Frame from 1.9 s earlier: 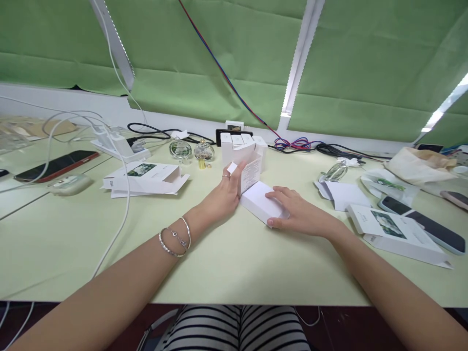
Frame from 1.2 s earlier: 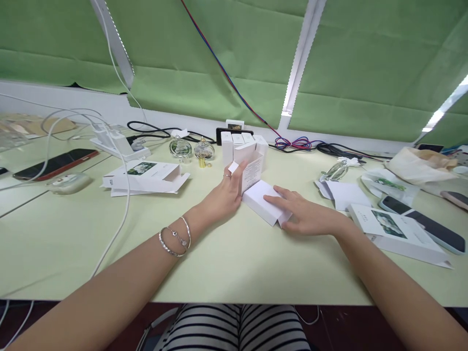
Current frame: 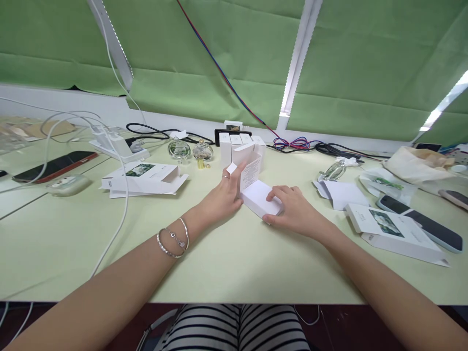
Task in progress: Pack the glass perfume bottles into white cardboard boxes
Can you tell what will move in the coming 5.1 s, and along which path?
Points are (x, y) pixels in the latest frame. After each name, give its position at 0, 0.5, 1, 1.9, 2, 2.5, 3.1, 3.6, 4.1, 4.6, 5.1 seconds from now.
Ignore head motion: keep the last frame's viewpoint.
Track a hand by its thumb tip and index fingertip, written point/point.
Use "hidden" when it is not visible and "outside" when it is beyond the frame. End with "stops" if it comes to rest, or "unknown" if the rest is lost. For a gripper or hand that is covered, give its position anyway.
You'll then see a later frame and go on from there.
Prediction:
white printed perfume box: (248, 171) (247, 169) (263, 181) (266, 191) (266, 191) (265, 194) (268, 195) (271, 188) (290, 174) (293, 171) (295, 170)
white cardboard insert sleeve: (261, 199) (266, 193) (292, 149) (284, 155) (283, 155) (275, 157) (282, 157) (274, 178) hidden hidden hidden
left hand: (239, 199)/(243, 162) (246, 196)/(241, 161) (252, 200)/(257, 169) (259, 208)/(264, 179) (259, 208)/(264, 179) (259, 208)/(263, 181) (261, 210)/(260, 175) (260, 207)/(251, 164) (227, 187)/(228, 162) (211, 158)/(201, 132) unknown
right hand: (266, 217)/(268, 203) (272, 208)/(278, 194) (283, 179)/(300, 155) (275, 187)/(296, 170) (274, 188)/(295, 171) (278, 188)/(287, 172) (283, 185)/(282, 179) (282, 190)/(288, 162) (288, 182)/(301, 171) (297, 182)/(321, 158) (263, 206)/(246, 196)

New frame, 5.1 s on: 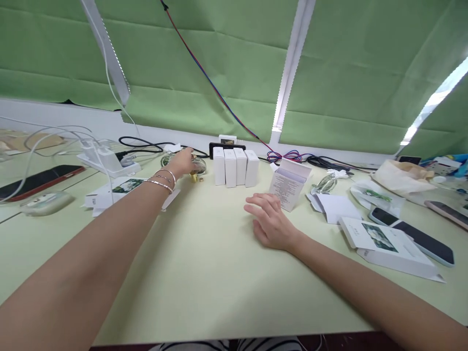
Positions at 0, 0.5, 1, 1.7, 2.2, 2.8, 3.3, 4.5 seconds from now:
round glass perfume bottle: (203, 169) (214, 170) (252, 211) (249, 217) stops
gold bottle cap: (194, 177) (194, 177) (206, 189) (223, 205) hidden hidden hidden hidden
gold spray pump: (200, 178) hidden hidden (227, 204) (247, 190) (252, 205) stops
right hand: (258, 223)/(240, 214) (253, 217)/(252, 194) (248, 221)/(251, 210) (246, 227)/(248, 216) stops

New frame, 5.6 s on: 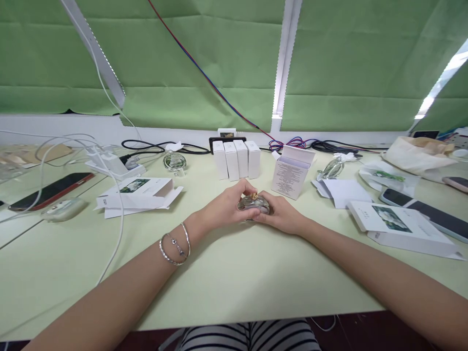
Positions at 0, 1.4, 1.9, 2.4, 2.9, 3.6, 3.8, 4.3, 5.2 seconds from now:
left hand: (258, 211)/(253, 196) (258, 211)/(253, 194) (258, 211)/(252, 195) (258, 211)/(253, 195) (258, 211)/(253, 194) (258, 208)/(254, 192) (258, 203)/(254, 187) (256, 192)/(256, 193) (260, 193)/(251, 194)

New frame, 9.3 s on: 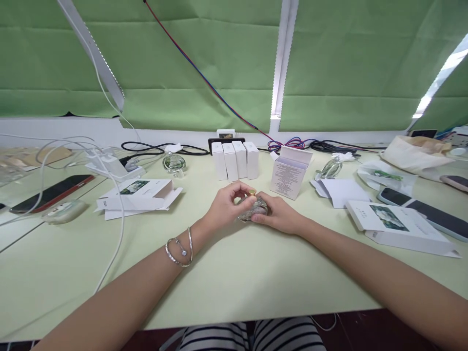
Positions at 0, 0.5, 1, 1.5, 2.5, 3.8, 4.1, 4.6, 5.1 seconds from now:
white printed perfume box: (290, 174) (290, 174) (290, 174) (290, 174) (265, 185) (256, 197) (254, 197) (255, 197) (258, 194)
round glass perfume bottle: (253, 210) (250, 210) (251, 210) (251, 205) (251, 207) (248, 199) (256, 196) hidden hidden
gold bottle cap: hidden (232, 202) (246, 188) (251, 196) (245, 201) (236, 199) hidden hidden hidden
left hand: (256, 198)/(252, 196) (236, 205)/(244, 198) (250, 194)/(242, 181) (254, 214)/(251, 189) (252, 213)/(253, 200) (247, 205)/(237, 188) (247, 202)/(253, 192) (245, 200)/(250, 187) (249, 202)/(257, 186)
right hand: (251, 218)/(251, 206) (250, 220)/(255, 209) (250, 218)/(254, 208) (251, 216)/(247, 199) (278, 190)/(273, 177) (264, 207)/(258, 190) (258, 209)/(258, 195) (258, 208)/(257, 191) (259, 201)/(268, 176)

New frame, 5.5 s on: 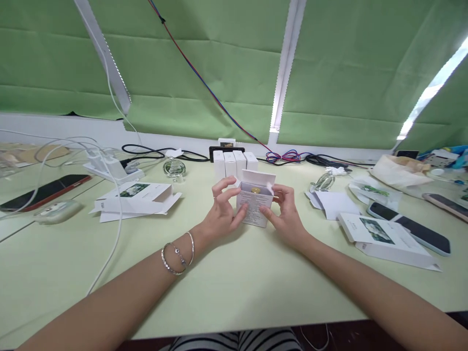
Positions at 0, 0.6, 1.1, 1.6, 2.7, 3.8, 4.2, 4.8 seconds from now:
left hand: (245, 205)/(242, 192) (247, 210)/(251, 200) (247, 210)/(253, 201) (244, 206)/(249, 195) (242, 205)/(249, 192) (235, 192)/(243, 188) (237, 196)/(247, 197) (250, 202)/(253, 196)
right hand: (262, 206)/(273, 189) (267, 204)/(275, 188) (275, 196)/(271, 192) (274, 196)/(267, 192) (275, 197)/(265, 196) (273, 201)/(264, 198) (266, 209)/(262, 197) (266, 208)/(265, 196)

